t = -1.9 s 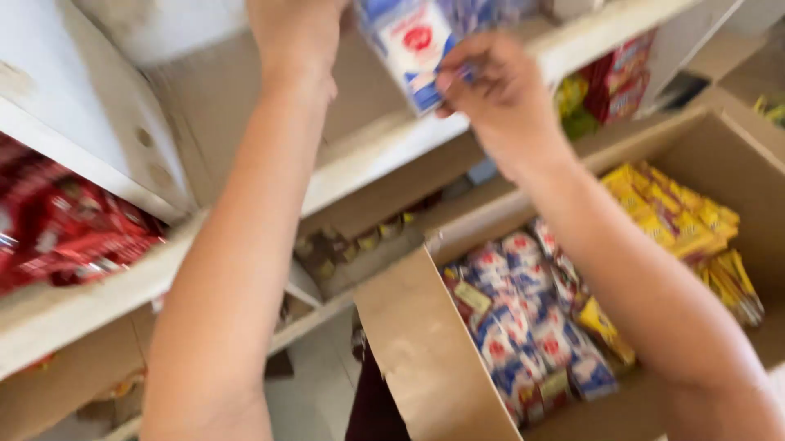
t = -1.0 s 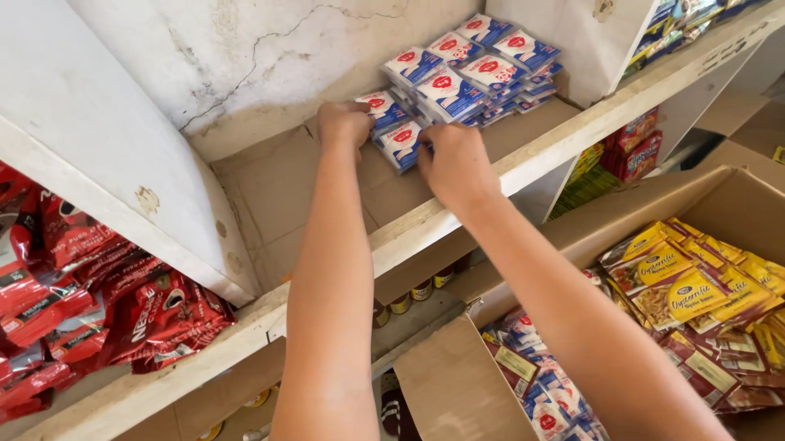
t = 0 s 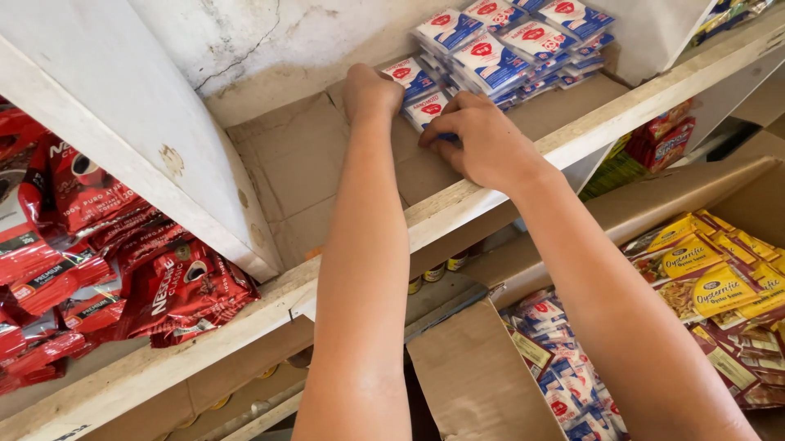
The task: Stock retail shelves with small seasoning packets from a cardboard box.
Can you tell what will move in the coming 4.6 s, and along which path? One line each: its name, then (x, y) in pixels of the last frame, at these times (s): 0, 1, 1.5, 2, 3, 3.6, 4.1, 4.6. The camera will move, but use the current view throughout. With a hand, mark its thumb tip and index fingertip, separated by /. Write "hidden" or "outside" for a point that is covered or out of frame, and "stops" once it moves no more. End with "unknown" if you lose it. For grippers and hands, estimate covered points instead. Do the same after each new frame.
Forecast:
blue and white Ajinomoto sachet strip: hidden hidden hidden hidden (617, 256) (549, 223) stops
right hand: (439, 149)/(424, 140) (503, 115)/(504, 104) (565, 325)/(547, 286) (592, 251)/(613, 245) (640, 233)/(633, 202) (568, 273)/(565, 246) (569, 257)/(562, 265) (580, 253)/(578, 238)

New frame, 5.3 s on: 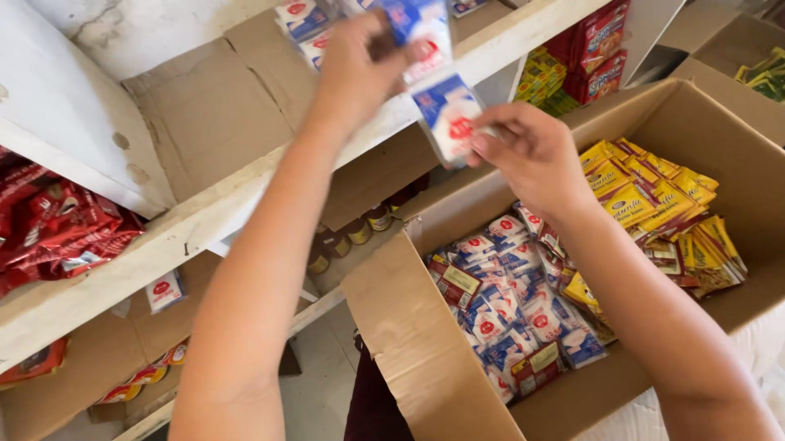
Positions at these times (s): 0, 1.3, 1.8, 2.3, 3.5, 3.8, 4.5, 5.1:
blue and white Ajinomoto sachet strip: (434, 76) (310, 33) (328, 53) (374, 62) stops
long blue and white Ajinomoto sachet strip: hidden hidden hidden hidden (505, 252) (518, 205) (497, 178) (494, 177)
left hand: (425, 49)/(413, 38) (305, 25)/(295, 20) (295, 37)/(283, 52) unknown
right hand: (479, 143)/(480, 127) (348, 74)/(351, 61) (310, 62)/(329, 54) (494, 277)/(496, 273) (519, 225)/(511, 213) (542, 173)/(544, 167) (511, 231)/(496, 209) (513, 214)/(495, 209)

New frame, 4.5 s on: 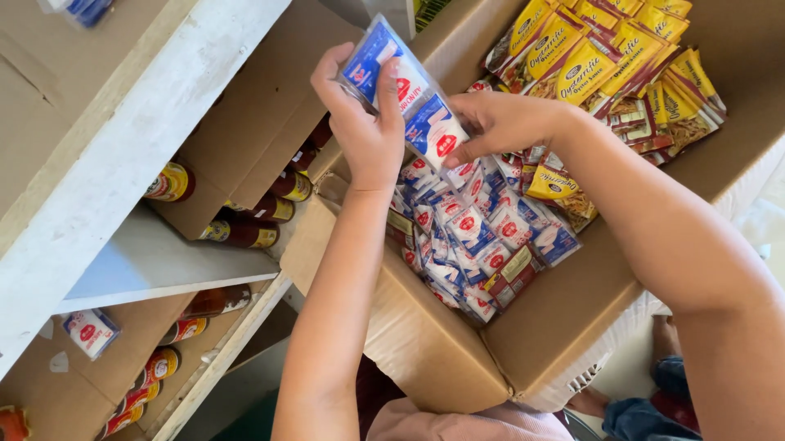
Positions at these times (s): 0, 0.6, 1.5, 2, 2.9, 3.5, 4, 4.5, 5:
long blue and white Ajinomoto sachet strip: (407, 100) (401, 102) (432, 117) (452, 110) (467, 120) (469, 122) (469, 120) (449, 93) (412, 73)
left hand: (390, 67)/(347, 50) (375, 68)/(342, 56) (408, 77)/(397, 63) (443, 92)/(411, 70) (435, 85)/(430, 89) (451, 98)/(449, 100) (439, 90)/(437, 94) (421, 82)/(419, 64) (408, 74)/(400, 50)
right hand: (446, 165)/(424, 136) (440, 144)/(423, 138) (440, 106)/(437, 111) (456, 66)/(451, 91) (454, 69)/(459, 85) (459, 67)/(444, 71) (464, 46)/(442, 70) (442, 95)/(434, 84) (439, 95)/(439, 99)

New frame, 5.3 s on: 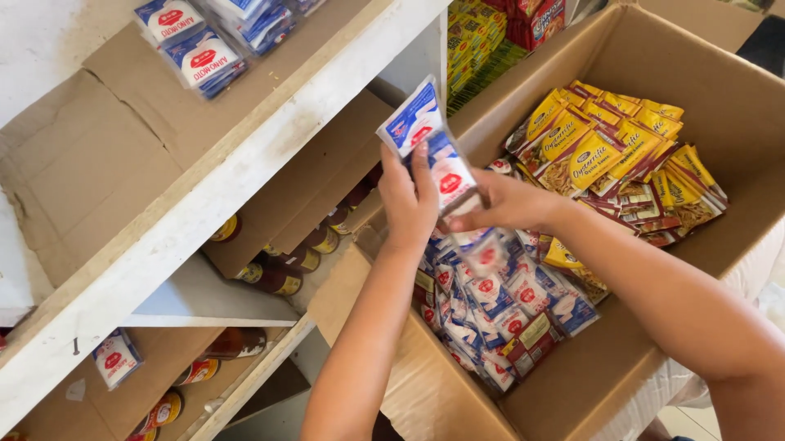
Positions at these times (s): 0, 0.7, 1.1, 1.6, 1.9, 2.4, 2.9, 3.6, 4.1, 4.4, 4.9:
long blue and white Ajinomoto sachet strip: (434, 157) (390, 159) (428, 167) (435, 195) (436, 197) (457, 190) (444, 159) (490, 148) (460, 174) (455, 181) (436, 159)
left hand: (422, 146)/(414, 135) (372, 149)/(354, 133) (418, 158)/(424, 145) (413, 143)/(425, 136) (408, 152)/(392, 117) (401, 143)/(397, 129) (423, 148)/(409, 139) (461, 173)/(507, 182) (441, 154)/(459, 152) (441, 157)/(456, 160) (402, 147)/(401, 129)
right hand: (454, 225)/(439, 196) (466, 228)/(464, 224) (472, 219)/(445, 172) (449, 205)/(437, 201) (452, 203)/(448, 211) (473, 191)/(460, 196) (471, 178)/(464, 165) (508, 126)/(498, 104) (471, 184)/(467, 127) (474, 201)/(457, 151) (474, 174)/(488, 134)

